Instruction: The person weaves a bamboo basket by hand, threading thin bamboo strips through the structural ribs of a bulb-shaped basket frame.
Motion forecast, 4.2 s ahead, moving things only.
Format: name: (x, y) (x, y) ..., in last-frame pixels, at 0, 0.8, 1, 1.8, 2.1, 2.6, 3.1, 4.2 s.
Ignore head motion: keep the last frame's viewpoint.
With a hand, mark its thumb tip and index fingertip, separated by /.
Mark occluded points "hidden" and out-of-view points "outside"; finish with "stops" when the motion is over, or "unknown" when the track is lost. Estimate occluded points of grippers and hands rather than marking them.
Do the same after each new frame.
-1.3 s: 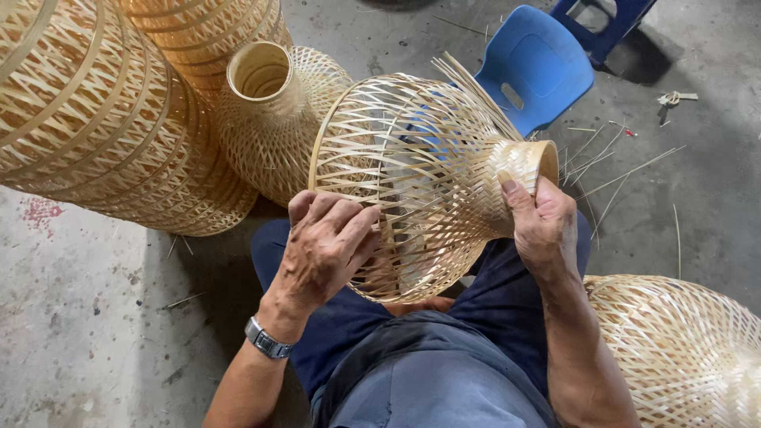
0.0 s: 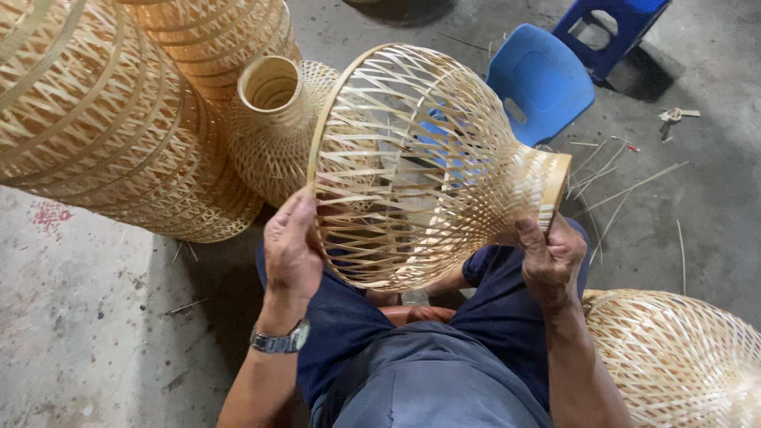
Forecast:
open-weave bulb-shaped bamboo basket: (426, 170) (421, 189) (422, 191) (432, 174) (427, 177) (425, 183) (431, 186) (438, 194)
left hand: (305, 200)/(318, 178) (326, 206)/(333, 197) (330, 211)/(334, 194) (318, 226)/(338, 205) (315, 226)/(333, 210) (315, 226)/(334, 211) (308, 220)/(329, 200) (336, 217)/(344, 202)
right hand: (525, 218)/(519, 209) (525, 223)/(518, 216) (527, 224)/(520, 213) (540, 228)/(538, 217) (534, 229)/(525, 220) (526, 230)/(521, 219) (535, 228)/(531, 229) (553, 232)/(546, 233)

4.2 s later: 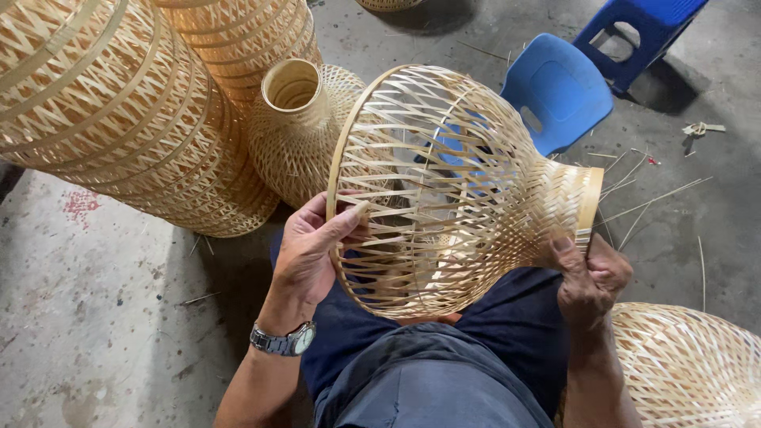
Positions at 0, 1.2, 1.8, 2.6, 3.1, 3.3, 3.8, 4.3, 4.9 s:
open-weave bulb-shaped bamboo basket: (449, 193) (442, 196) (436, 203) (437, 206) (430, 204) (429, 209) (433, 204) (430, 201) (426, 200)
left hand: (349, 210)/(357, 196) (380, 237)/(370, 199) (390, 248)/(378, 229) (368, 244)/(363, 214) (365, 241)/(366, 226) (367, 241)/(363, 231) (371, 246)/(351, 191) (368, 237)/(363, 204) (367, 230)/(365, 215)
right hand: (562, 235)/(555, 237) (544, 237)/(541, 240) (532, 241)/(540, 255) (539, 239)/(536, 245) (533, 242)/(530, 241) (528, 244)/(530, 248) (540, 243)/(538, 242) (533, 251)/(535, 254) (521, 259)/(529, 256)

